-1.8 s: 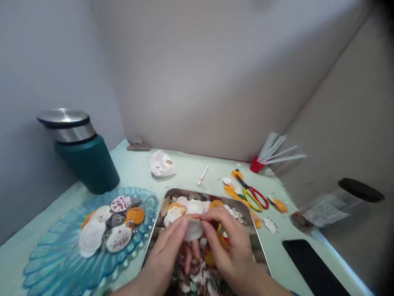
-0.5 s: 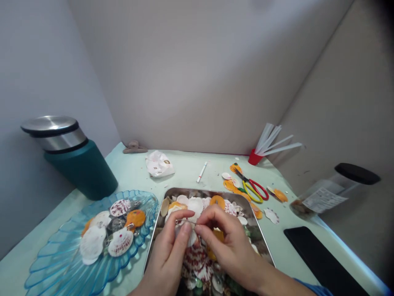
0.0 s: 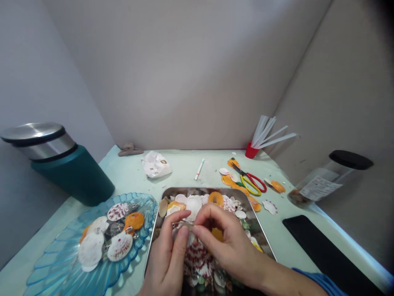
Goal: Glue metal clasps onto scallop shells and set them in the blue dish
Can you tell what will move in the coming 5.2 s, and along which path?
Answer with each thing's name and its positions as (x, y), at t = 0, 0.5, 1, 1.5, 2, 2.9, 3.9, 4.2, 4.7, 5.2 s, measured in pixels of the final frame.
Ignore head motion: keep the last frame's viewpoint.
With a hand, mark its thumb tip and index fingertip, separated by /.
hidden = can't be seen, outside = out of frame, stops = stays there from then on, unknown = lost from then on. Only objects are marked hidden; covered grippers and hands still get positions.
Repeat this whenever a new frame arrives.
white scallop shell: (188, 237) (187, 239) (189, 232) (193, 226) (191, 225) (190, 227) (190, 227) (194, 229) stops
small metal clasp: (187, 224) (186, 226) (189, 220) (192, 215) (191, 214) (190, 217) (191, 215) (193, 217) stops
left hand: (186, 226)/(185, 213) (188, 227)/(188, 216) (194, 223)/(190, 215) (190, 217)/(192, 210) (187, 216)/(189, 211) (184, 216)/(189, 210) (185, 216)/(191, 209) (196, 221)/(196, 208) (202, 225)/(207, 227) (205, 226)/(207, 231)
right hand: (196, 226)/(200, 233) (195, 229)/(197, 232) (200, 221)/(199, 227) (202, 220)/(198, 226) (200, 216)/(199, 221) (200, 218)/(193, 220) (198, 219)/(191, 213) (200, 220)/(193, 216) (202, 219)/(197, 221) (202, 219)/(200, 223)

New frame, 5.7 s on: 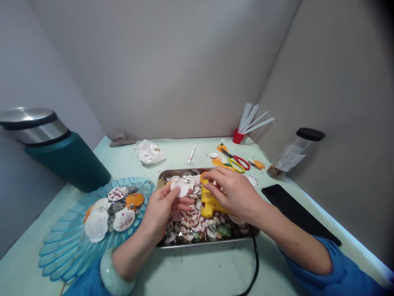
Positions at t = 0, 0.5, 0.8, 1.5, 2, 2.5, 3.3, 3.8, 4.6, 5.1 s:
white scallop shell: (180, 189) (183, 193) (184, 193) (184, 192) (187, 193) (188, 195) stops
small metal clasp: (182, 183) (185, 186) (186, 185) (184, 185) (188, 186) stops
yellow hot glue gun: (210, 198) (211, 198) (229, 176) (214, 188) (217, 184) (216, 178) (215, 176) (217, 176) (215, 180) (217, 179)
left hand: (184, 187)/(186, 189) (185, 187)/(184, 192) (187, 186)/(185, 200) (181, 186)/(177, 204) (183, 188)/(179, 205) (186, 188)/(181, 206) (188, 189)/(183, 207) (186, 188)/(182, 207) (185, 186)/(179, 206) (185, 188)/(179, 207)
right hand: (208, 184)/(203, 182) (222, 207)/(216, 197) (221, 183)/(222, 182) (214, 205)/(211, 194) (216, 201)/(215, 201) (224, 193)/(232, 208) (226, 190)/(220, 198) (227, 190)/(238, 208) (223, 195)/(226, 208) (225, 194)/(231, 208)

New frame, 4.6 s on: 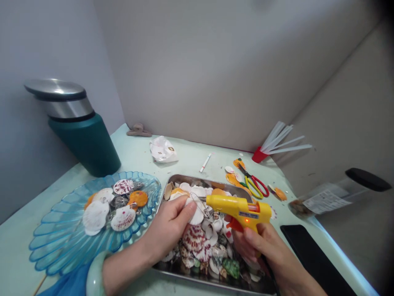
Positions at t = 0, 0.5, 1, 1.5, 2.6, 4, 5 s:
white scallop shell: (196, 213) (197, 214) (193, 205) (193, 205) (195, 208) (192, 202) (197, 210)
small metal clasp: (198, 203) (200, 205) (194, 194) (194, 194) (196, 198) (192, 192) (198, 200)
yellow hot glue gun: (241, 210) (243, 208) (237, 219) (237, 220) (239, 224) (239, 223) (239, 227)
left hand: (197, 202)/(186, 223) (197, 204)/(186, 224) (193, 199)/(187, 222) (193, 200)/(187, 224) (195, 202)/(187, 226) (191, 197)/(185, 220) (197, 203)/(187, 225)
right hand: (243, 228)/(242, 244) (246, 227)/(248, 246) (229, 235)/(224, 222) (229, 235)/(228, 230) (229, 236)/(228, 230) (231, 236)/(230, 233) (229, 237)/(231, 227)

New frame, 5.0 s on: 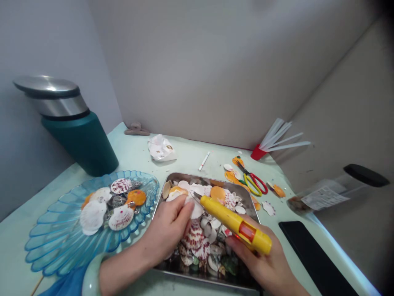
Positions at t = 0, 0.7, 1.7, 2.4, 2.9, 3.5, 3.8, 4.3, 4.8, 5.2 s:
white scallop shell: (195, 208) hidden (196, 211) (195, 214) (196, 216) (196, 217) (193, 213) (189, 213) (192, 211) (195, 213)
yellow hot glue gun: (237, 224) (223, 219) (222, 230) stops
left hand: (195, 201)/(186, 223) (193, 199)/(183, 224) (195, 205)/(193, 221) (196, 203)/(198, 216) (197, 206)/(196, 220) (198, 207)/(195, 222) (195, 201)/(192, 219) (194, 200)/(189, 217) (194, 201)/(194, 218) (196, 202)/(195, 223)
right hand: (228, 235)/(229, 224) (236, 235)/(230, 217) (199, 206)/(198, 199) (204, 209)/(198, 199) (205, 208)/(201, 202) (203, 208)/(200, 205) (200, 208)/(197, 191) (177, 234)/(191, 192) (201, 209)/(196, 189) (206, 205)/(198, 202)

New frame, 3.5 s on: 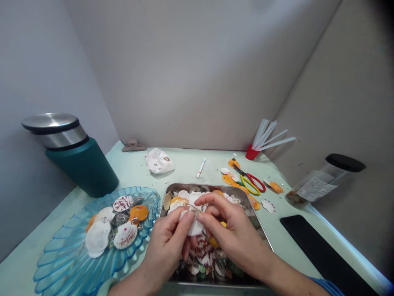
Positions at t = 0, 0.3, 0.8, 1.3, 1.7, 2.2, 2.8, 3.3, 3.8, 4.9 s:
left hand: (195, 214)/(195, 229) (193, 209)/(192, 227) (192, 208)/(189, 225) (192, 208)/(194, 225) (193, 210)/(195, 230) (195, 215)/(196, 234) (196, 214)/(198, 230) (192, 211)/(195, 225) (189, 207)/(194, 222) (196, 216)/(200, 215)
right hand: (200, 214)/(197, 211) (197, 215)/(193, 198) (179, 243)/(188, 201) (198, 216)/(192, 197) (202, 211)/(195, 209) (204, 215)/(197, 214) (204, 214)/(199, 213) (203, 215)/(199, 215) (205, 214)/(200, 216) (208, 210)/(199, 209)

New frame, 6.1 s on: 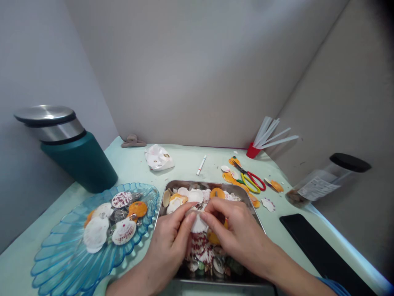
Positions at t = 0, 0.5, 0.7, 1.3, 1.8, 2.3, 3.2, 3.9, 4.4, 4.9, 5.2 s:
small metal clasp: (198, 208) (194, 205) (193, 205) (193, 208) (192, 210) (193, 218) (193, 213) (193, 206) (194, 209) (193, 209) (195, 206)
left hand: (196, 216)/(198, 207) (198, 211)/(195, 200) (196, 209)/(199, 214) (198, 210)/(203, 211) (198, 211)/(205, 239) (201, 220)/(203, 247) (201, 218)/(205, 245) (197, 213)/(202, 228) (191, 204)/(198, 238) (197, 209)/(199, 239) (198, 212)/(205, 214)
right hand: (204, 213)/(209, 225) (205, 208)/(208, 221) (207, 205)/(206, 212) (207, 206)/(207, 219) (206, 207)/(207, 219) (206, 213)/(212, 227) (203, 213)/(194, 214) (207, 209)/(200, 202) (206, 211)/(199, 215) (206, 212)/(202, 216) (209, 205)/(205, 208)

